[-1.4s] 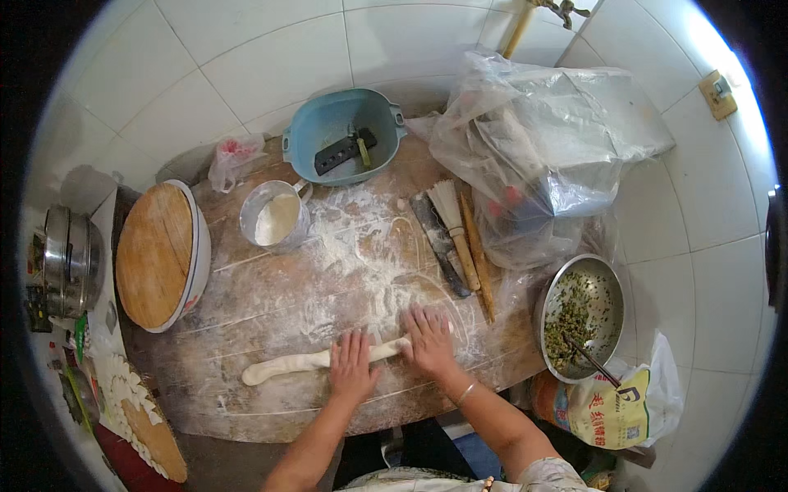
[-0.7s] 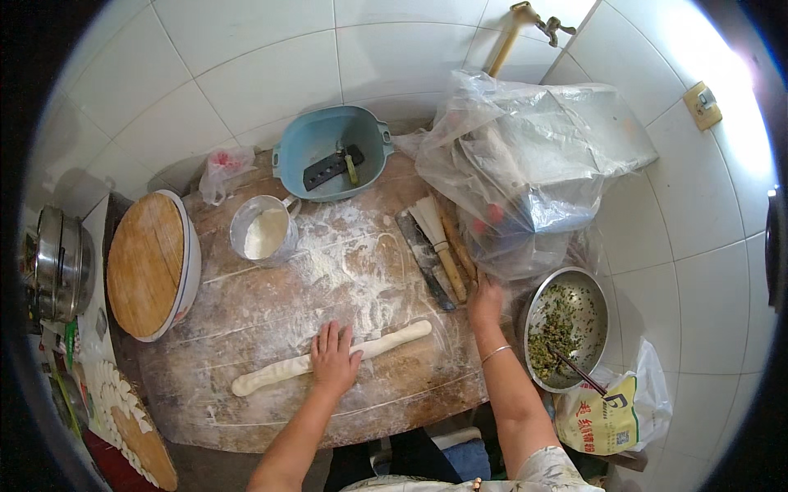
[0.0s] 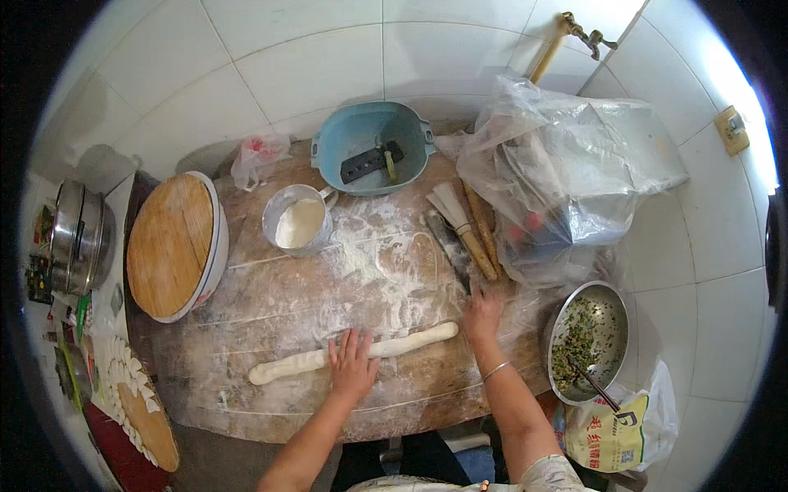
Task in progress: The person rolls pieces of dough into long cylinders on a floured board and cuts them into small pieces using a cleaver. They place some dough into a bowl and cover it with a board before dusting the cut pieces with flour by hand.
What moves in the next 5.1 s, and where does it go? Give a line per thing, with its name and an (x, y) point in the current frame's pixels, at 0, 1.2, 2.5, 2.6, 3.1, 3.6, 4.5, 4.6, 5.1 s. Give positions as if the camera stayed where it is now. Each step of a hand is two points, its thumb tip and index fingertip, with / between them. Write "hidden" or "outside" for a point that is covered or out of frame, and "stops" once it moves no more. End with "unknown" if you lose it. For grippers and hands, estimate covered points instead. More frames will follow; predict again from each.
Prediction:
long dough rope: (352, 353) (359, 377) (348, 378) (356, 387) (341, 356) (327, 347) (336, 368) (341, 383) (333, 386)
left hand: (376, 358)/(366, 333) (412, 397)/(405, 366) (330, 399)/(312, 373) (334, 412)/(314, 383) (294, 365)/(277, 342) (278, 340)/(253, 317) (288, 391)/(272, 369) (291, 411)/(275, 387) (269, 402)/(253, 381)
right hand: (473, 300)/(474, 281) (455, 380)/(464, 348) (341, 389)/(335, 362) (358, 400)/(352, 372) (295, 364)/(284, 339) (304, 330)/(304, 301) (307, 390)/(296, 365) (317, 404)/(306, 380) (332, 395)/(327, 365)

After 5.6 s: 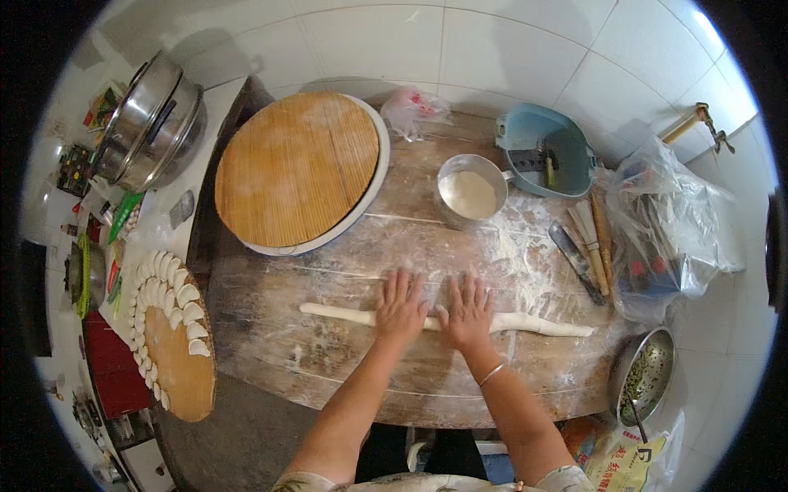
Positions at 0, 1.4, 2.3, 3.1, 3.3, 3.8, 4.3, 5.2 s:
long dough rope: (440, 323) (413, 348) (436, 361) (475, 320) (467, 342) (464, 336) (439, 361) (436, 328)
left hand: (421, 306)/(412, 275) (360, 336)/(369, 311) (430, 377)/(427, 344) (466, 300)/(455, 270) (443, 344)/(440, 314) (457, 308)/(453, 280) (476, 388)/(480, 359) (440, 306)/(431, 270)
right hand: (441, 312)/(452, 280) (429, 348)/(441, 317) (478, 384)/(492, 353) (546, 325)/(562, 303) (546, 361)/(559, 338) (545, 335)/(559, 310) (514, 387)/(523, 360) (486, 310)/(506, 285)

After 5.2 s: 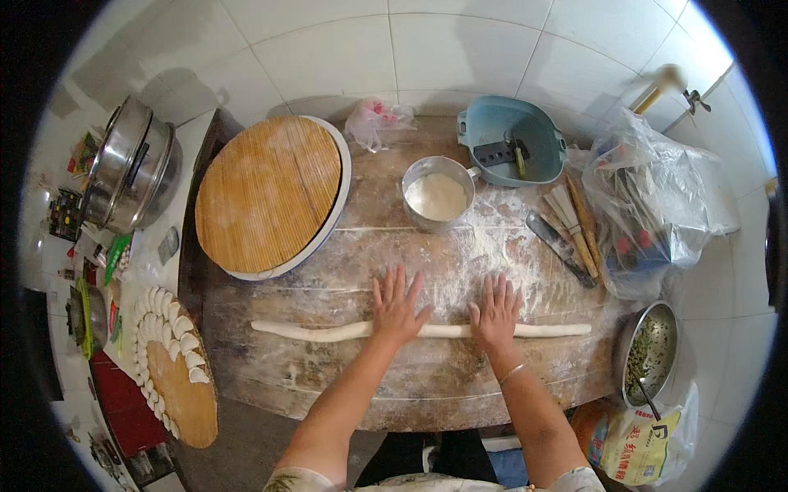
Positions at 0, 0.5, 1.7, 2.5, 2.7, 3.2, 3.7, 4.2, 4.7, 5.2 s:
long dough rope: (425, 331) (411, 368) (414, 333) (413, 361) (411, 364) (385, 381) (389, 369) (413, 349) (419, 346) (420, 362)
left hand: (426, 308)/(413, 274) (376, 385)/(367, 355) (276, 315)/(247, 313) (423, 383)/(432, 358) (419, 378)/(426, 356) (346, 389)/(346, 372) (441, 362)/(436, 336) (419, 335)/(403, 309) (399, 328)/(384, 300) (406, 352)/(393, 327)
right hand: (473, 307)/(490, 279) (422, 377)/(420, 350) (395, 344)/(394, 321) (488, 361)/(507, 332) (489, 357)/(510, 328) (492, 384)/(504, 354) (464, 362)/(473, 329) (499, 324)/(512, 295) (532, 306)/(548, 278) (547, 311)/(556, 289)

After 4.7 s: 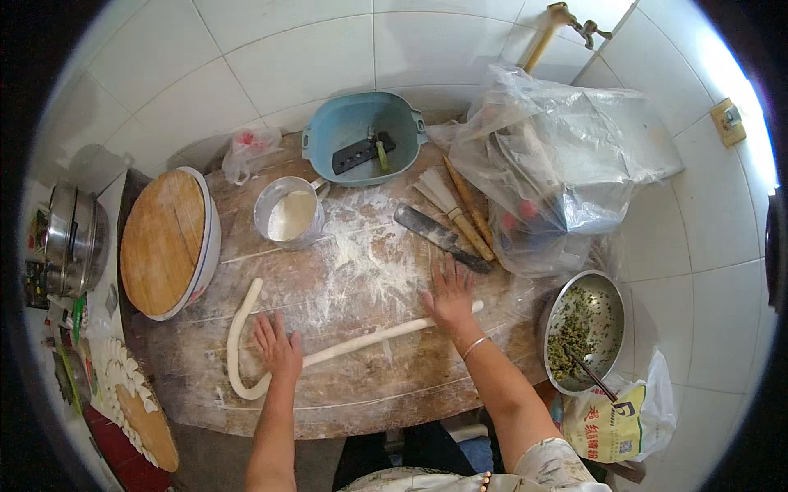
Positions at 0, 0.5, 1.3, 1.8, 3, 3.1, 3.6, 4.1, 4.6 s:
long dough rope: (313, 359) (316, 374) (302, 378) (298, 382) (292, 383) (290, 383) (284, 388) (274, 391) (265, 393)
cleaver with black handle: (440, 237) (440, 237) (488, 297) (469, 331) (449, 328) (445, 327) (442, 332) (438, 328) (417, 322)
left hand: (298, 343)/(278, 320) (309, 365)/(291, 344) (404, 330)/(405, 311) (420, 333)/(432, 321) (415, 328)/(410, 317) (414, 329)/(410, 317) (405, 349)/(414, 333) (394, 340)/(388, 330) (388, 352)/(393, 336)
right hand: (425, 301)/(437, 269) (443, 303)/(449, 279) (483, 329)/(491, 333) (474, 361)/(485, 361) (456, 365)/(465, 363) (452, 365)/(462, 363) (449, 369)/(459, 369) (441, 363)/(451, 364) (426, 358)/(437, 357)

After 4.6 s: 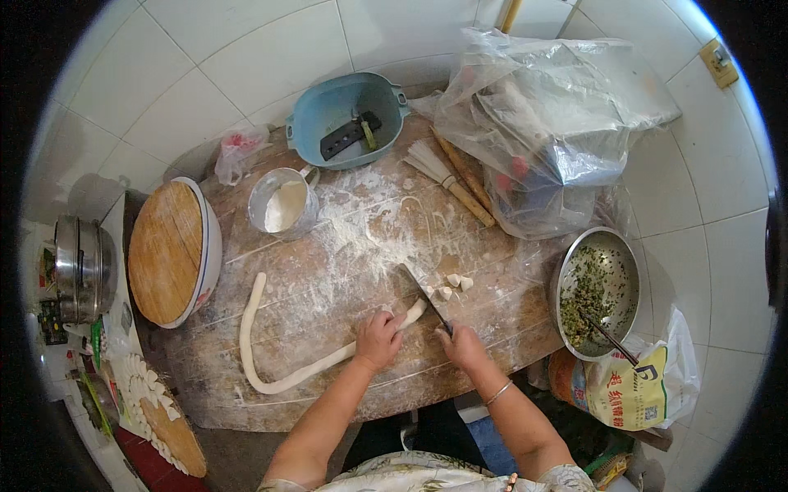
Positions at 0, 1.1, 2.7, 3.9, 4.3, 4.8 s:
long dough rope: (281, 385) (272, 388) (269, 390) (263, 389) stops
cleaver with black handle: (426, 298) (408, 309) (395, 335) (378, 347) (375, 336) (359, 336)
left hand: (400, 331)/(403, 315) (389, 333)/(384, 321) (371, 354)/(375, 342) (357, 364)/(359, 353) (351, 358)/(342, 348) (345, 369)/(339, 356)
right hand: (439, 334)/(450, 332) (424, 347)/(435, 346) (410, 372)/(422, 369) (393, 380)/(406, 378) (388, 371)/(400, 373) (380, 370)/(390, 368)

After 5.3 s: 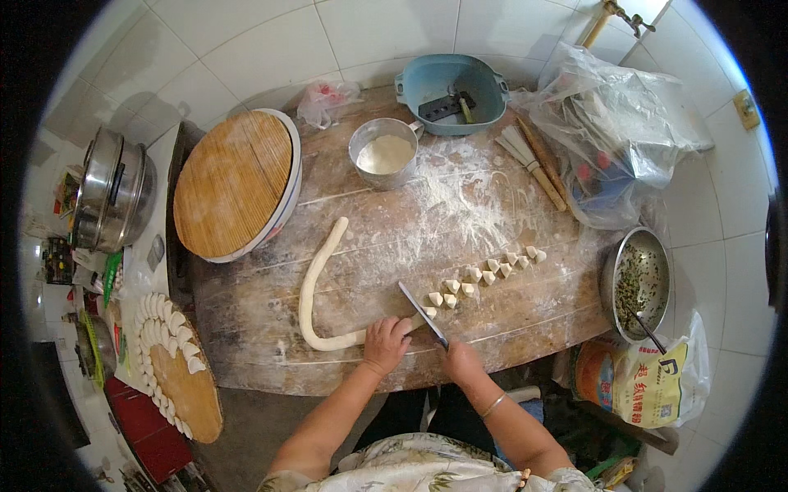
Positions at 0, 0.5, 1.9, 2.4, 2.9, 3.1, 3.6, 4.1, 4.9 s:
long dough rope: (310, 338) (309, 335) (306, 332) (305, 323) (305, 315) stops
cleaver with black handle: (422, 314) (414, 316) (389, 316) (389, 334) (429, 282) (495, 307) (566, 275) stops
bunch of small dough pieces: (485, 277) (485, 277) (485, 277) (485, 277) (472, 265) (470, 264) (470, 264) (469, 235) (454, 240)
left hand: (407, 338)/(406, 323) (397, 330)/(391, 317) (381, 344)/(376, 331) (379, 352)/(380, 340) (380, 355)/(375, 338) (404, 354)/(401, 336) (420, 328)/(418, 304) (445, 281)/(448, 264) (378, 177)/(368, 166)
right hand: (438, 352)/(448, 351) (431, 351)/(443, 353) (409, 348)/(421, 350) (414, 367)/(425, 366) (429, 297)/(443, 299) (488, 324)/(496, 326) (560, 304)/(572, 299) (512, 224)/(514, 220) (516, 249)/(525, 230)

